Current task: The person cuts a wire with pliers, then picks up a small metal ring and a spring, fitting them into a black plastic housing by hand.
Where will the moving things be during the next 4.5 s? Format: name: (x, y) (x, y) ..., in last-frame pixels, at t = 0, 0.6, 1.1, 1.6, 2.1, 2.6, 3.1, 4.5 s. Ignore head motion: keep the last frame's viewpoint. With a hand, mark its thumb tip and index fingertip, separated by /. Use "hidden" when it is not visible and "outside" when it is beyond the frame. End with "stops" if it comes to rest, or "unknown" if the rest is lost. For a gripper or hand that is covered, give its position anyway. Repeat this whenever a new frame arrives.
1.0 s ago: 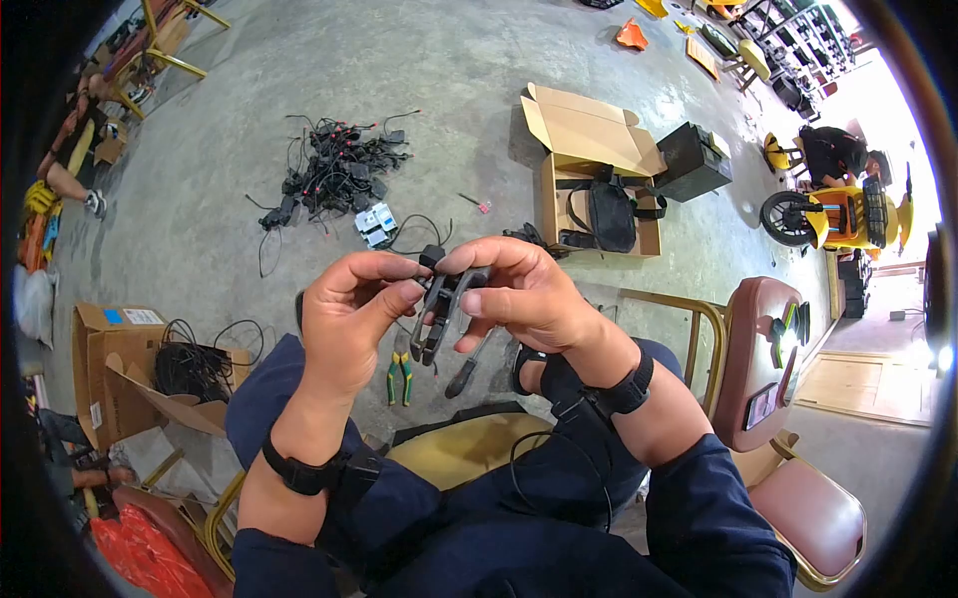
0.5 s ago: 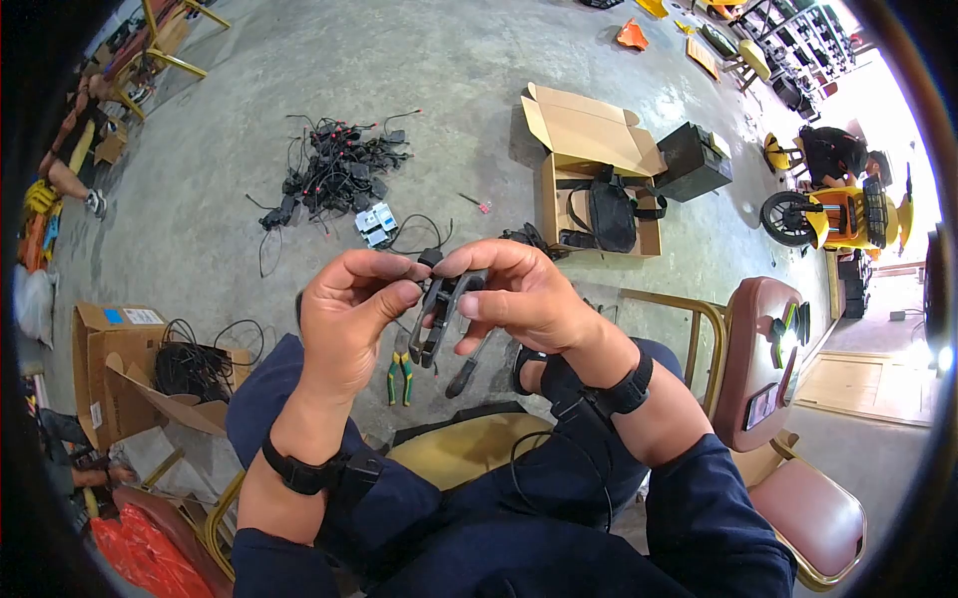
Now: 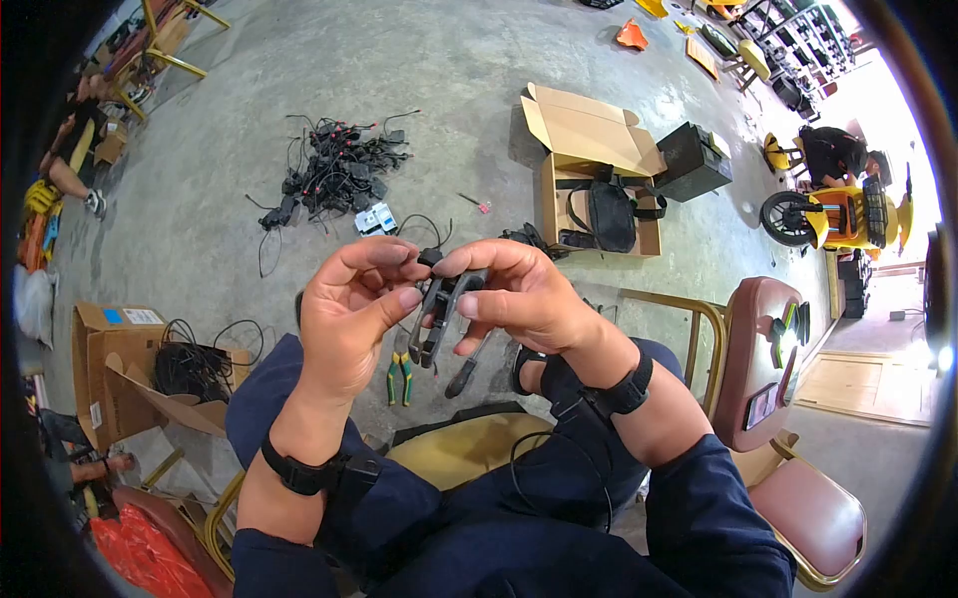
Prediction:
black plastic housing: (442, 312) (440, 312) (441, 312) (440, 313) (440, 313) (439, 309) (443, 297) (452, 295)
left hand: (414, 290)/(400, 250) (406, 288)/(392, 253) (410, 288)/(396, 255) (408, 289)/(394, 254) (412, 288)/(398, 256) (412, 280)/(409, 260) (397, 263)/(416, 263) (432, 289)/(433, 275)
right hand: (467, 301)/(438, 265) (468, 305)/(438, 270) (466, 303)/(439, 265) (467, 306)/(438, 271) (465, 305)/(435, 266) (464, 297)/(435, 263) (475, 265)/(440, 250) (472, 271)/(443, 240)

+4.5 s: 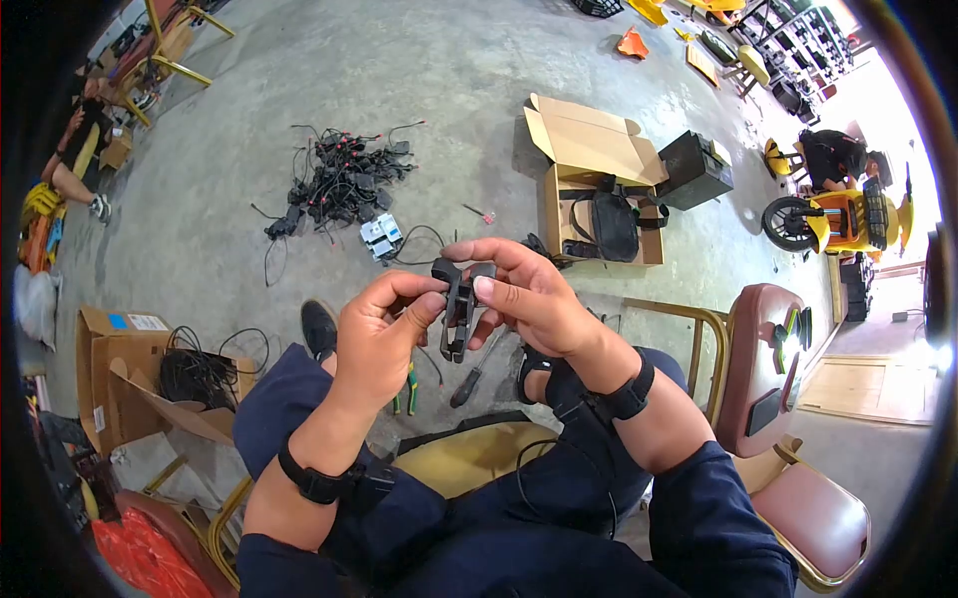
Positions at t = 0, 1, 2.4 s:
left hand: (440, 301)/(442, 288) (427, 286)/(438, 275) (429, 288)/(433, 288)

